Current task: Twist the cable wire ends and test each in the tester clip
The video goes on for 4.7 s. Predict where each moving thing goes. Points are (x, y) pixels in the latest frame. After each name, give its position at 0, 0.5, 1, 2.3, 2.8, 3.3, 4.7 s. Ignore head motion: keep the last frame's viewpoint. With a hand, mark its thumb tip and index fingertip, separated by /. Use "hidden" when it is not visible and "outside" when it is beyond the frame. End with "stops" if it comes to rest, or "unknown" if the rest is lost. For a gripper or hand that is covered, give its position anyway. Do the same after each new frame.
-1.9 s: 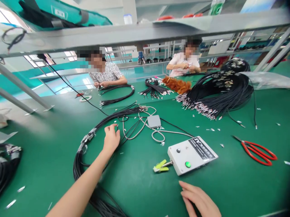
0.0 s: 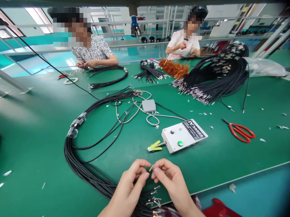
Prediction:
black cable with stripped wire ends: (136, 181) (136, 181) (136, 181) (130, 170) (130, 165) (130, 165) (136, 173)
left hand: (149, 172)/(152, 171) (146, 170)/(151, 163) (151, 166)/(150, 168) (147, 159)/(148, 162) (146, 148)/(146, 151) (147, 147)/(147, 150) (139, 173)/(143, 175)
right hand: (154, 167)/(152, 171) (150, 167)/(151, 173) (151, 170)/(153, 178) (157, 155)/(158, 160) (159, 144)/(159, 148) (159, 147)/(158, 146) (153, 164)/(151, 169)

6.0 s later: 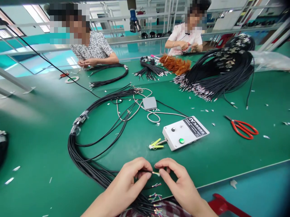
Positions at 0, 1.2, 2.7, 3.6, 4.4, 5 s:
black cable with stripped wire ends: (136, 172) (135, 172) (131, 162) (124, 162) (129, 166) (131, 157)
left hand: (149, 173)/(151, 176) (154, 163)/(156, 162) (146, 146)/(148, 151) (138, 147)/(139, 152) (145, 151)/(144, 157) (145, 141)/(147, 147)
right hand: (160, 169)/(156, 169) (149, 162)/(151, 167) (160, 141)/(160, 146) (185, 149)/(184, 152) (159, 144)/(156, 142) (158, 139)/(156, 141)

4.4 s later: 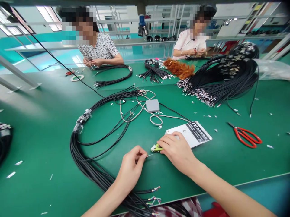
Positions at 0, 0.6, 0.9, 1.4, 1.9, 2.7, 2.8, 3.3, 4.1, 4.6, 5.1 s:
black cable with stripped wire ends: (130, 167) (133, 159) (133, 157) (129, 156) (111, 133) (121, 150) stops
black cable with stripped wire ends: hidden hidden hidden hidden hidden (140, 180) (141, 186) (140, 177) (138, 174) (135, 171) (130, 158)
left hand: (146, 153)/(146, 159) (147, 143)/(148, 149) (146, 143)/(148, 148) (143, 144)/(143, 149) (109, 106)/(111, 108) (149, 183)/(153, 188) (151, 179)/(154, 187) (151, 170)/(152, 175) (150, 166)/(155, 172) (149, 159)/(151, 169) (145, 144)/(146, 150)
right hand: (161, 147)/(158, 145) (159, 142)/(158, 144) (168, 145)/(166, 139) (185, 151)/(181, 152) (180, 171)/(175, 166) (169, 176)/(164, 176) (168, 175)/(163, 174) (157, 167)/(156, 168) (156, 165)/(155, 171) (154, 161)/(156, 166) (156, 143)/(159, 144)

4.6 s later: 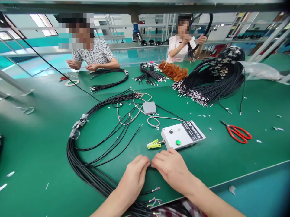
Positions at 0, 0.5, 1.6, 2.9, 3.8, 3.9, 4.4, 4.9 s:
black cable with stripped wire ends: (135, 174) (130, 160) (128, 160) hidden hidden hidden hidden hidden
left hand: (148, 161)/(150, 170) (144, 146)/(145, 152) (143, 146)/(144, 151) (147, 174)/(150, 180) (150, 165)/(154, 163) (151, 165)/(154, 163) (151, 163)/(149, 168) (147, 149)/(145, 154)
right hand: (153, 162)/(156, 167) (155, 144)/(157, 145) (181, 150)/(180, 153) (171, 172)/(168, 171) (152, 165)/(153, 170) (151, 164)/(152, 171) (156, 167)/(155, 170) (156, 146)/(155, 144)

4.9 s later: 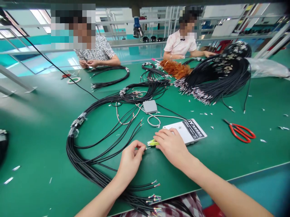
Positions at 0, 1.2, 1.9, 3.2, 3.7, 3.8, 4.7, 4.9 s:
black cable with stripped wire ends: (125, 168) (128, 163) (110, 130) hidden hidden hidden hidden hidden
black cable with stripped wire ends: hidden hidden hidden (128, 187) (137, 174) (136, 174) (135, 176) (135, 176)
left hand: (147, 147)/(145, 151) (147, 142)/(146, 146) (112, 113)/(110, 114) unknown
right hand: (157, 144)/(155, 142) (188, 152)/(183, 153) (182, 175)/(175, 174) (180, 173)/(173, 173) (165, 173)/(162, 175) (162, 174)/(161, 174) (158, 166)/(157, 169) (159, 164)/(156, 167)

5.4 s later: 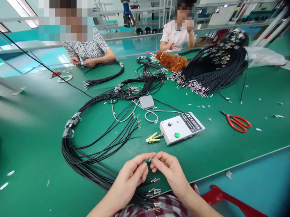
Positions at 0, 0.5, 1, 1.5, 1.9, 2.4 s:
black cable with stripped wire ends: (134, 172) (133, 171) (134, 169) (127, 158) (130, 157) (130, 157)
left hand: (150, 161)/(154, 160) (149, 158)/(148, 163) (148, 158)/(150, 167) (143, 141)/(141, 147) (145, 139)/(143, 145) (145, 139)/(144, 145)
right hand: (152, 159)/(152, 165) (152, 162)/(152, 167) (151, 160)/(154, 162) (156, 136)/(155, 139) (156, 136)/(155, 139) (157, 139)/(154, 135)

